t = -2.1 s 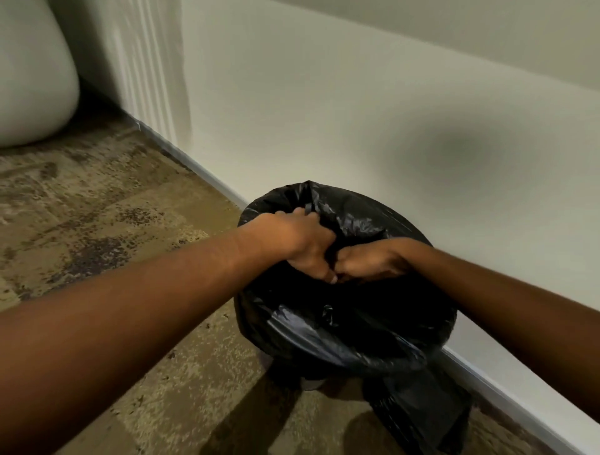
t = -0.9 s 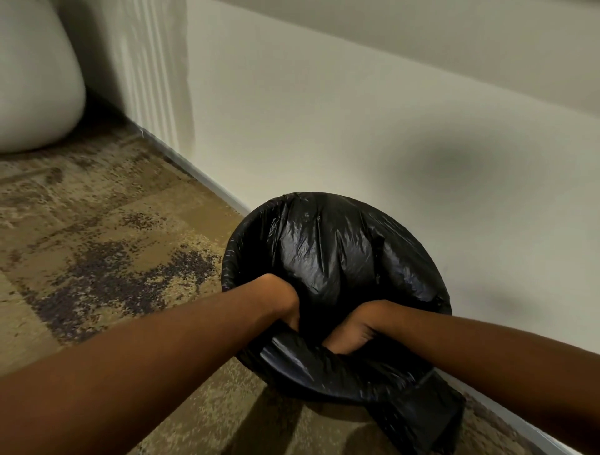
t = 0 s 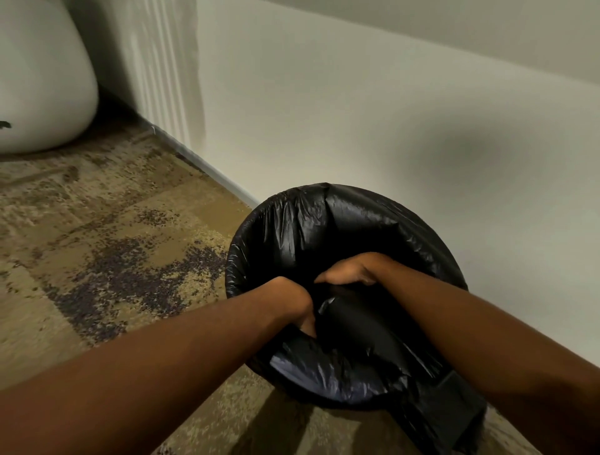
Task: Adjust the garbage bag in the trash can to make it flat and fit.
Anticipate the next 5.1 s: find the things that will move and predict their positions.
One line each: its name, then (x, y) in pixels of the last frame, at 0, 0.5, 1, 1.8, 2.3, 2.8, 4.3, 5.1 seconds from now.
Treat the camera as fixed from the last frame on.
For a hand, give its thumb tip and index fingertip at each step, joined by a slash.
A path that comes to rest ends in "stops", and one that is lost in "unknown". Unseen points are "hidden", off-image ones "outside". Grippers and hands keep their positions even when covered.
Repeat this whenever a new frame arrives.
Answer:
black garbage bag liner: (345, 296) (357, 302) (354, 289) (353, 271) (356, 273) (356, 243) (354, 275) (356, 261)
left hand: (308, 331)/(299, 317) (323, 336)/(312, 315) (317, 258)/(312, 265) (260, 280)/(268, 304) (244, 289)/(254, 309) (374, 304)/(359, 286) (345, 244)/(335, 247) (379, 312)/(353, 302)
right hand: (311, 283)/(310, 288) (320, 284)/(330, 284) (331, 272)/(326, 291) (353, 331)/(350, 309) (345, 343)/(354, 319) (343, 276)/(330, 279) (366, 231)/(362, 237) (377, 311)/(394, 328)

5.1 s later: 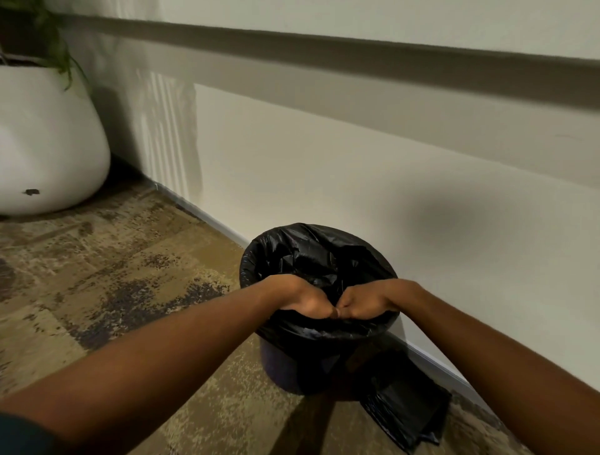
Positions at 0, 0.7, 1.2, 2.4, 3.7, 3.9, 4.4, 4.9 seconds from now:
black garbage bag liner: (321, 277) (317, 276) (320, 283) (310, 276) outside outside outside (76, 101)
blue plastic trash can: (307, 349) (307, 349) (307, 349) (300, 343) outside outside outside (90, 134)
left hand: (338, 312)/(322, 310) (346, 295)/(329, 309) (350, 307)/(338, 314) (246, 283)/(252, 288) outside outside outside (33, 124)/(25, 108)
right hand: (338, 313)/(351, 325) (317, 257)/(309, 259) (318, 273)/(304, 273) (366, 306)/(360, 302) outside outside outside (128, 118)/(131, 119)

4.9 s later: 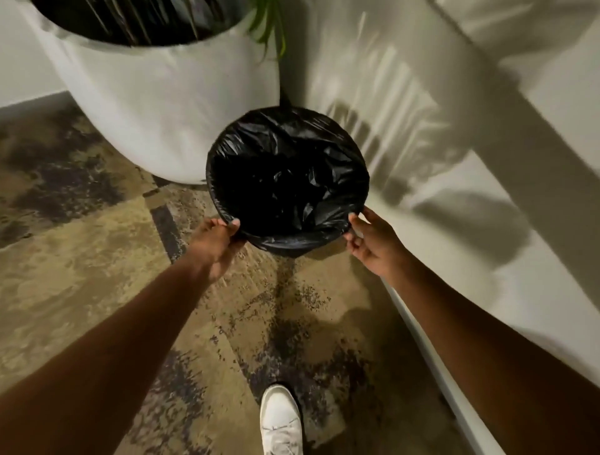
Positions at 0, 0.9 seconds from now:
black garbage bag liner: (288, 180) (279, 193)
right hand: (347, 218)/(345, 206) (322, 220)/(325, 212)

